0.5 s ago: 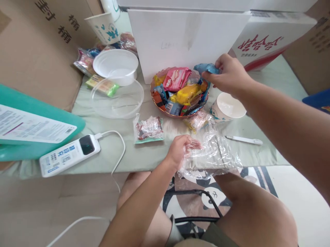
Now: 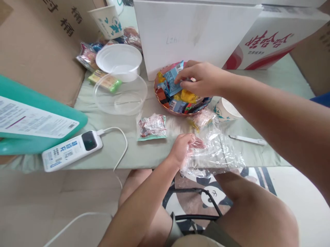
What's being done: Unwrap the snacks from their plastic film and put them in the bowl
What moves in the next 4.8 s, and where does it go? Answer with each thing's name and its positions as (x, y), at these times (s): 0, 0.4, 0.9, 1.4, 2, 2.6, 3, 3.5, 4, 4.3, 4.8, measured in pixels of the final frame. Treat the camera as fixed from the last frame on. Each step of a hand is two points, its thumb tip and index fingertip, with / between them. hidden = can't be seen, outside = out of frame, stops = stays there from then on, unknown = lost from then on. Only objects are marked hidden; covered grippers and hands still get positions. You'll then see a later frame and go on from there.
clear plastic film: (214, 152) (203, 151) (217, 175) (233, 160) (229, 144) (231, 146) (222, 146) (235, 156) (226, 154) (221, 172) (233, 153)
left hand: (194, 141)/(191, 144) (192, 141)/(191, 143) (192, 144)/(181, 149) (200, 138)/(193, 136) (194, 129)/(191, 132) (202, 142)/(196, 151) (188, 140)/(183, 144) (196, 157)/(196, 145) (190, 143)/(185, 125) (206, 156)/(204, 140) (223, 153)/(216, 137)
right hand: (177, 88)/(173, 87) (223, 111)/(215, 99) (222, 148)/(219, 150) (264, 136)/(257, 140) (275, 134)/(267, 137) (274, 133)/(267, 129) (254, 149)/(257, 138) (262, 153)/(265, 155) (269, 145)/(272, 141) (230, 172)/(218, 150) (231, 152)/(240, 159)

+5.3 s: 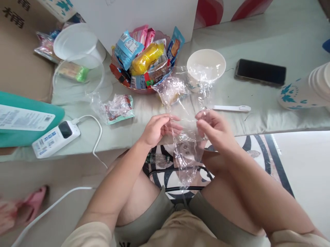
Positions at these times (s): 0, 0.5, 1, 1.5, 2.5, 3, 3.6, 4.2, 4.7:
clear plastic film: (186, 123) (182, 125) (182, 143) (183, 126) (184, 118) (183, 119) (207, 50) (206, 65) (206, 65)
left hand: (173, 117)/(180, 121) (175, 123)/(177, 118) (174, 125)/(172, 127) (173, 132)/(173, 115) (163, 122)/(159, 113) (182, 122)/(179, 120) (203, 60)/(201, 51) (209, 51)/(219, 45) unknown
right hand: (193, 120)/(198, 124) (198, 119)/(192, 116) (209, 123)/(195, 135) (194, 124)/(196, 124) (200, 121)/(205, 122) (191, 122)/(193, 118) (212, 100)/(212, 98) (215, 99)/(215, 95) (194, 106)/(194, 105)

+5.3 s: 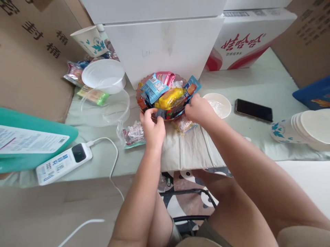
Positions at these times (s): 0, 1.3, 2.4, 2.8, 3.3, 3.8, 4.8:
red bowl of snacks: (166, 97) (252, 90) (294, 70) (295, 71) (297, 63) (297, 59) (292, 49)
left hand: (158, 118)/(156, 111) (213, 113)/(214, 102) (270, 74)/(268, 66) (273, 72)/(276, 69) (279, 78)/(277, 84) (290, 85)/(287, 92) (281, 78)/(289, 72)
right hand: (186, 108)/(191, 102) (258, 114)/(253, 113) (287, 106)/(278, 104) (290, 108)/(278, 107) (284, 109)/(275, 110) (276, 111)/(270, 112) (272, 124)/(265, 124)

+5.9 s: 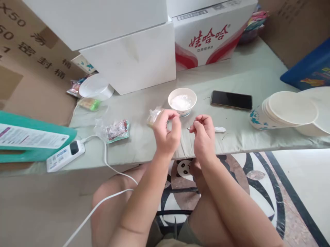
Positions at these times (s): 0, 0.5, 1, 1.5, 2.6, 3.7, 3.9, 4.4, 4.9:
yellow and blue snack packets: (154, 117) (160, 122) (150, 131) (158, 134) (154, 128) (165, 133) (163, 137) (164, 132) (162, 132)
clear plastic film: (154, 116) (158, 120) (153, 128) (156, 133) (156, 129) (164, 133) (162, 136) (165, 130) (164, 131)
white utility knife: (219, 130) (219, 130) (219, 130) (219, 130) (161, 132) (186, 134) stops
left hand: (174, 116)/(179, 120) (151, 132)/(156, 121) (137, 139)/(141, 124) (152, 143)/(156, 122) (150, 131)/(149, 121) (153, 139)/(156, 124) (148, 134)/(150, 134) (136, 136)/(134, 133) (144, 129)/(147, 131)
right hand: (195, 122)/(197, 120) (162, 125)/(164, 122) (159, 127)/(159, 128) (158, 139)/(153, 139) (160, 137)/(161, 138) (172, 140)/(166, 124) (168, 137)/(162, 131) (194, 130)/(188, 129) (176, 133)/(178, 118)

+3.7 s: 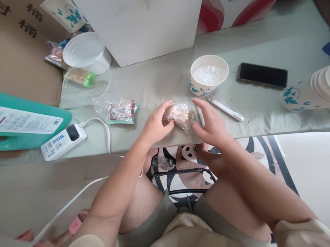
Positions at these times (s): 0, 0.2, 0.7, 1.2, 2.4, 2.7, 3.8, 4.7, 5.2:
yellow and blue snack packets: (181, 115) (177, 120) (177, 114) (176, 114) (180, 116) (178, 117) (192, 110) (80, 73) (158, 72)
clear plastic film: (181, 114) (176, 120) (177, 113) (179, 112) (177, 129) (173, 129) (170, 131) (118, 141) (117, 141)
clear plastic bowl: (86, 85) (86, 85) (86, 85) (86, 85) (86, 85) (86, 85) (86, 85) (86, 85) (99, 89)
left hand: (170, 121)/(173, 102) (164, 115)/(167, 115) (147, 118)/(145, 115) (160, 109)/(163, 111) (161, 120)/(158, 123) (157, 107)/(155, 113) (157, 111)/(162, 109) (140, 107)/(141, 112) (138, 109)/(142, 109)
right hand: (195, 122)/(189, 102) (189, 118)/(180, 111) (219, 111)/(210, 109) (196, 114)/(198, 97) (193, 123)/(189, 106) (186, 125)/(182, 118) (191, 115)/(188, 99) (74, 79)/(55, 68) (114, 85)/(115, 80)

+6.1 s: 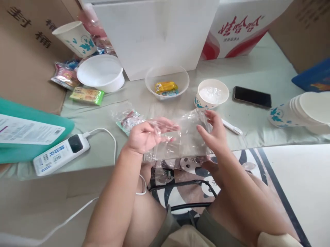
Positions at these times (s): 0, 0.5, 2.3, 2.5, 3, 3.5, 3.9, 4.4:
clear plastic film: (183, 137) (195, 133) (201, 150) (210, 151) (219, 143) (194, 129) (193, 127) (196, 131)
white charging cable: (115, 151) (115, 151) (102, 167) (104, 160) stops
left hand: (155, 129)/(167, 126) (164, 120)/(169, 119) (132, 175)/(130, 168) (188, 143)/(175, 121) (186, 148)/(182, 138) (173, 128)/(170, 127) (162, 127)/(160, 129) (161, 118)/(164, 121)
right hand: (197, 125)/(204, 111) (219, 117)/(221, 120) (222, 122)/(225, 123) (227, 125)/(231, 125) (244, 116)/(248, 118) (224, 122)/(224, 119) (228, 122)/(231, 123) (233, 129)/(228, 127)

